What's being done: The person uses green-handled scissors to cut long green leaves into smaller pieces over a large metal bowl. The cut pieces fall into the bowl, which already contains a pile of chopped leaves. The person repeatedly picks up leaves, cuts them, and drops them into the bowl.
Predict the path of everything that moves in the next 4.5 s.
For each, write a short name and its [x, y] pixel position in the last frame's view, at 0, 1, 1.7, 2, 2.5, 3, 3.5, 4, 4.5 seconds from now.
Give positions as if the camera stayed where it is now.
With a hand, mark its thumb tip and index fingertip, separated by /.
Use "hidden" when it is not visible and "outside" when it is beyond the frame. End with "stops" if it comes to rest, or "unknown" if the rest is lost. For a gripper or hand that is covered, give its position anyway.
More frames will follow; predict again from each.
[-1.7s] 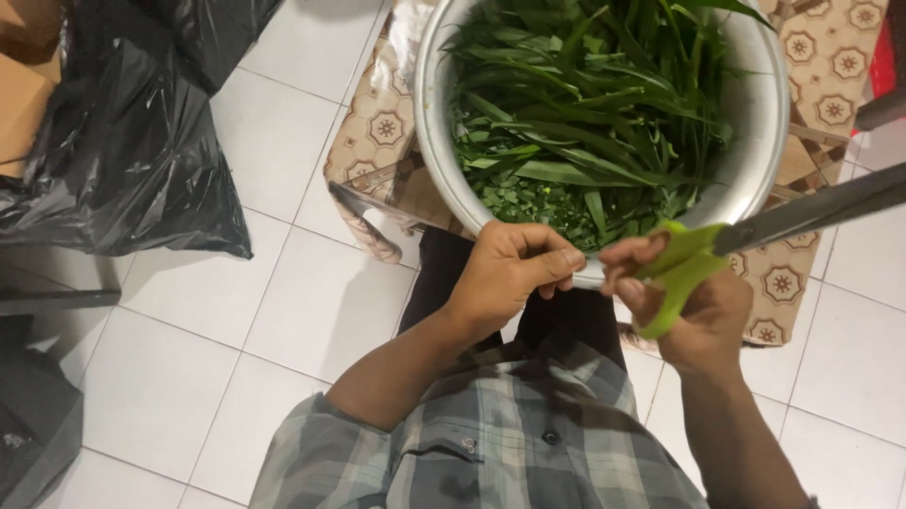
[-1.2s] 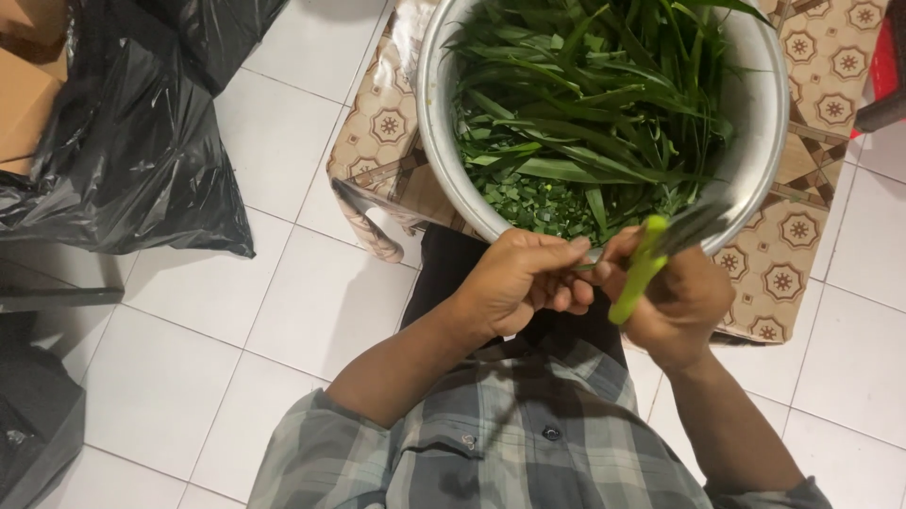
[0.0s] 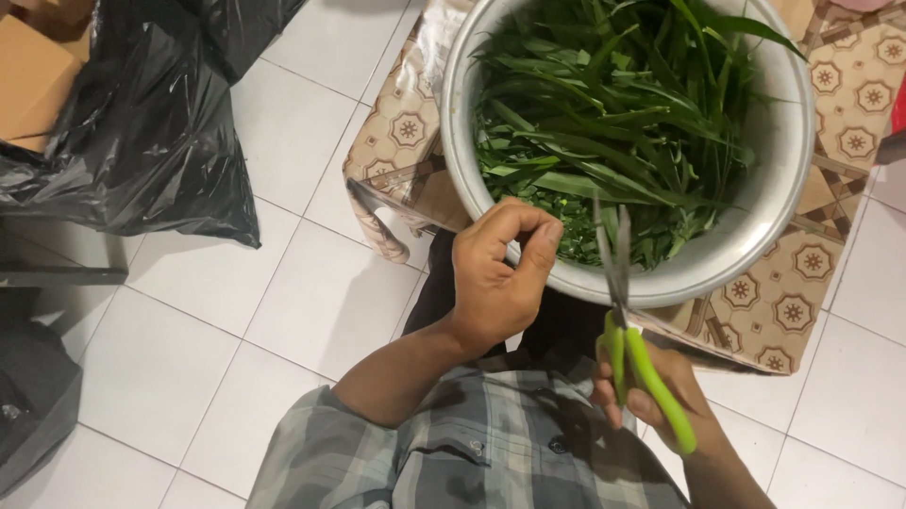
green-handled scissors: [619, 308] [619, 307] [614, 308] [617, 309] [608, 298] [600, 300] [630, 278] [740, 288] [751, 280]
short green leaf piece: [558, 230] [579, 248] [584, 244] [578, 240] [595, 245] [590, 242] hidden hidden hidden
bunch of long green leaves: [616, 110] [616, 110] [616, 110] [616, 110] [616, 110] [616, 110] [616, 110] [618, 99] [646, 96]
left hand: [552, 226]/[554, 239] [574, 240]/[573, 252] [577, 238]/[575, 253] [572, 232]/[571, 249] [584, 240]/[582, 253] [581, 236]/[577, 254] [577, 208]/[563, 224] [565, 217]/[614, 138] [626, 94]/[630, 90]
right hand: [630, 397]/[600, 373] [635, 391]/[594, 362] [628, 393]/[592, 364] [630, 394]/[593, 372] [611, 372]/[597, 370] [590, 371]/[592, 366] [630, 350]/[606, 349] [736, 373]/[694, 360] [757, 370]/[709, 347]

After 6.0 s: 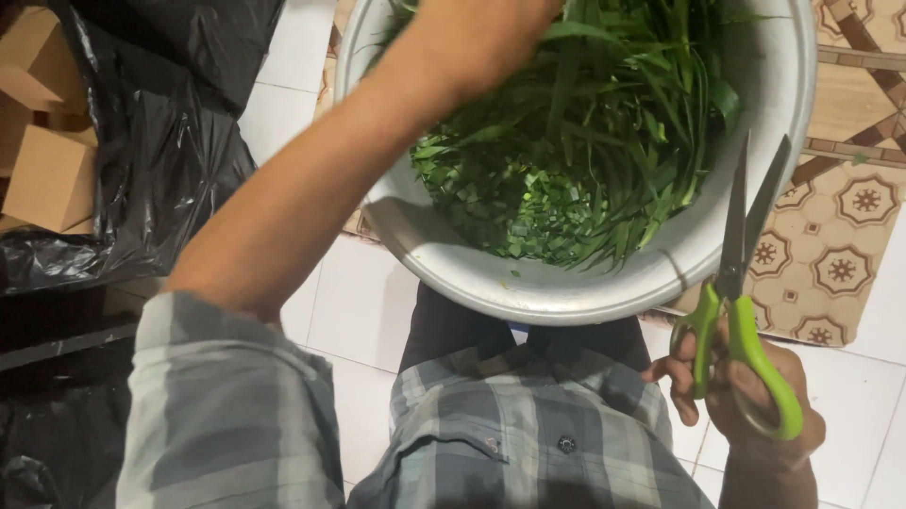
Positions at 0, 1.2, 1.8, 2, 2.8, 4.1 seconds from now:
green-handled scissors: [731, 276] [744, 287] [748, 284] [813, 289] [810, 118] [688, 238]
long green leaf: hidden hidden [611, 55] [629, 35] [677, 170] [454, 174]
bunch of long green leaves: [566, 42] [544, 43] stops
left hand: [547, 61]/[539, 51] [585, 150]/[588, 153] outside/[619, 14] outside [727, 45]/[742, 21] [469, 188]/[495, 176]
right hand: [728, 379]/[684, 357] [740, 390]/[700, 367] [738, 383]/[694, 359] [731, 385]/[725, 350] [623, 214]/[675, 181] [607, 330]/[610, 309]

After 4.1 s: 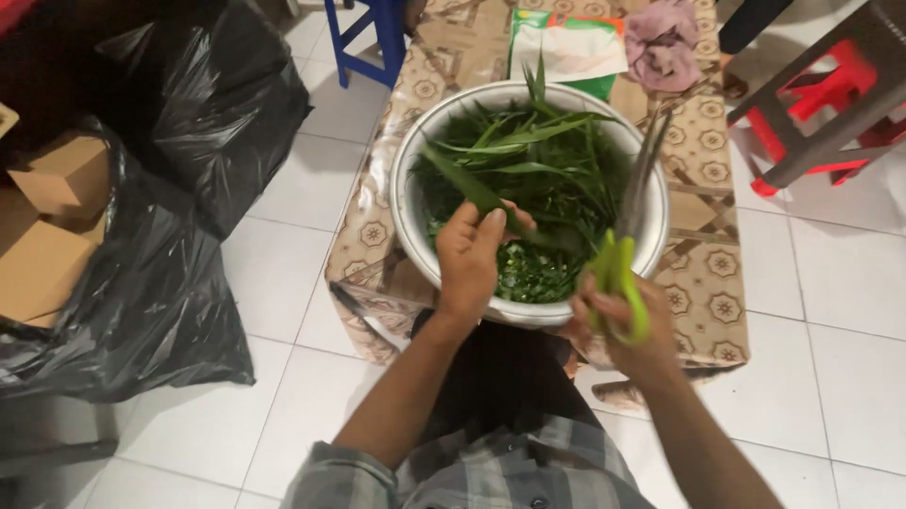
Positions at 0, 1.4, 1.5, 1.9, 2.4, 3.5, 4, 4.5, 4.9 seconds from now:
green-handled scissors: [624, 230] [583, 325] [589, 323] [585, 314] [587, 311] [580, 304] [589, 303] [588, 309] [583, 310]
long green leaf: [488, 202] [504, 288] [506, 288] [508, 284] [517, 275] [526, 277] [526, 271] [529, 272] [536, 277]
left hand: [498, 209]/[512, 204] [498, 286]/[500, 289] [499, 286]/[501, 290] [499, 279]/[503, 289] [506, 268]/[516, 277] [516, 272]/[525, 281] [515, 268]/[523, 276] [519, 272]/[525, 277] [524, 277]/[528, 280]
right hand: [590, 297]/[588, 291] [598, 388]/[589, 389] [606, 388]/[589, 386] [601, 371]/[597, 384] [602, 365]/[584, 378] [598, 354]/[581, 375] [608, 355]/[583, 370] [613, 368]/[582, 372] [604, 367]/[583, 376]

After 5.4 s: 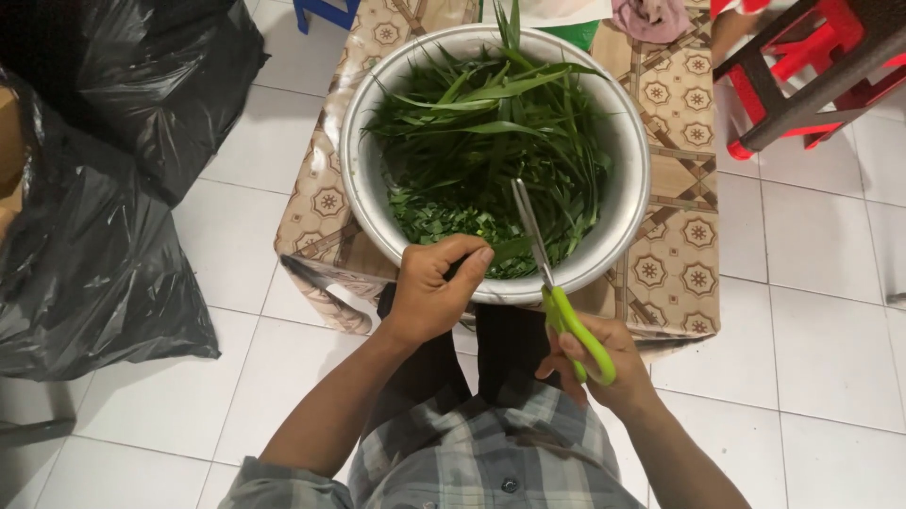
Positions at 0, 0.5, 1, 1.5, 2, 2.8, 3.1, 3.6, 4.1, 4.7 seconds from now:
green-handled scissors: [548, 279] [552, 296] [553, 295] [546, 286] [563, 279] [552, 300] [549, 296] [552, 289] [543, 290] [568, 266]
long green leaf: [500, 252] [499, 245] [501, 249] [505, 254] [501, 243] [510, 261] [511, 259] [508, 248] [515, 247] [503, 225]
left hand: [487, 253]/[491, 257] [487, 247]/[493, 252] [490, 252]/[495, 256] [496, 256]/[500, 262] [488, 248]/[495, 247] [499, 260]/[504, 262] [502, 262]/[506, 261] [500, 250]/[504, 251] [508, 249]/[514, 252] [494, 230]/[501, 220]
right hand: [562, 340]/[551, 352] [581, 367]/[550, 365] [573, 365]/[551, 366] [561, 349]/[547, 360] [583, 347]/[555, 346] [575, 371]/[550, 367] [574, 367]/[547, 364] [570, 357]/[541, 348] [564, 355]/[543, 362] [575, 328]/[560, 338]

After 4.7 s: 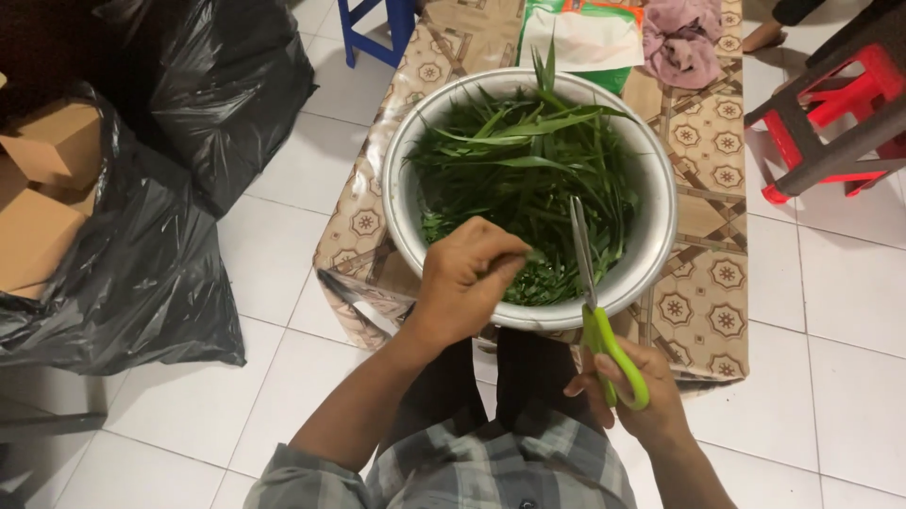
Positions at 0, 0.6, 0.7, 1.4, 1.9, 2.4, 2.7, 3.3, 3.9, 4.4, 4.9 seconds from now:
green-handled scissors: [592, 300] [612, 297] [610, 297] [595, 340] [595, 365] [602, 364] [596, 366] [605, 374] [597, 374] [601, 362] [595, 347]
long green leaf: [531, 256] [491, 228] [498, 228] [487, 249] [485, 286] [474, 284] [468, 282] [468, 296] [467, 325] [480, 328] [480, 323]
left hand: [521, 261]/[529, 251] [471, 226]/[468, 221] [462, 223]/[458, 223] [432, 253]/[419, 250] [412, 271]/[404, 268] [399, 277]/[397, 266] [399, 278]/[396, 265] [377, 295]/[377, 286] [378, 316]/[379, 305] [395, 318]/[398, 308] [404, 313]/[409, 303]
right hand: [596, 361]/[580, 370] [618, 364]/[594, 371] [615, 365]/[592, 371] [619, 414]/[584, 405] [621, 439]/[582, 426] [617, 434]/[585, 423] [608, 436]/[573, 414] [619, 450]/[587, 431] [608, 447]/[577, 427] [613, 439]/[580, 400] [598, 421]/[582, 392]

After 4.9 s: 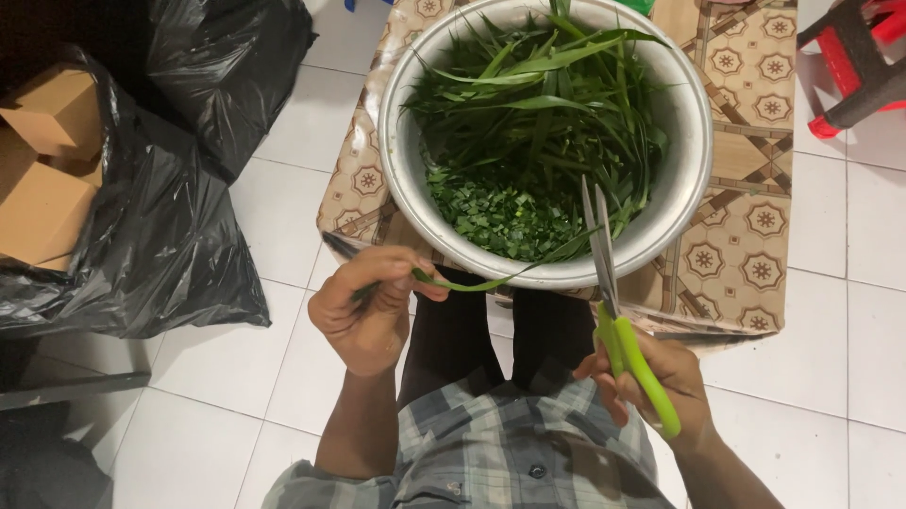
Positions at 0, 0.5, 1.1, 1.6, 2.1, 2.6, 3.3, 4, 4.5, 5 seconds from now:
green-handled scissors: [613, 305] [600, 272] [594, 299] [594, 300] [583, 295] [582, 300] [594, 272] [588, 297] [582, 290] [580, 272]
long green leaf: [484, 286] [472, 263] [477, 255] [475, 244] [490, 253] [492, 245] [497, 230] stops
left hand: [401, 277]/[406, 267] [406, 258]/[407, 247] [415, 251]/[412, 236] [415, 244]/[415, 231] [436, 250]/[438, 237] [442, 245]/[444, 235] [457, 230]/[456, 217] [456, 227]/[454, 213] [460, 235]/[460, 222] [465, 229]/[465, 216]
right hand: [614, 382]/[598, 352] [604, 341]/[586, 335] [615, 372]/[582, 367] [615, 375]/[578, 369] [601, 369]/[574, 362] [602, 376]/[563, 353] [611, 332]/[581, 348] [608, 372]/[569, 369] [599, 360]/[566, 365] [584, 334]/[573, 352]

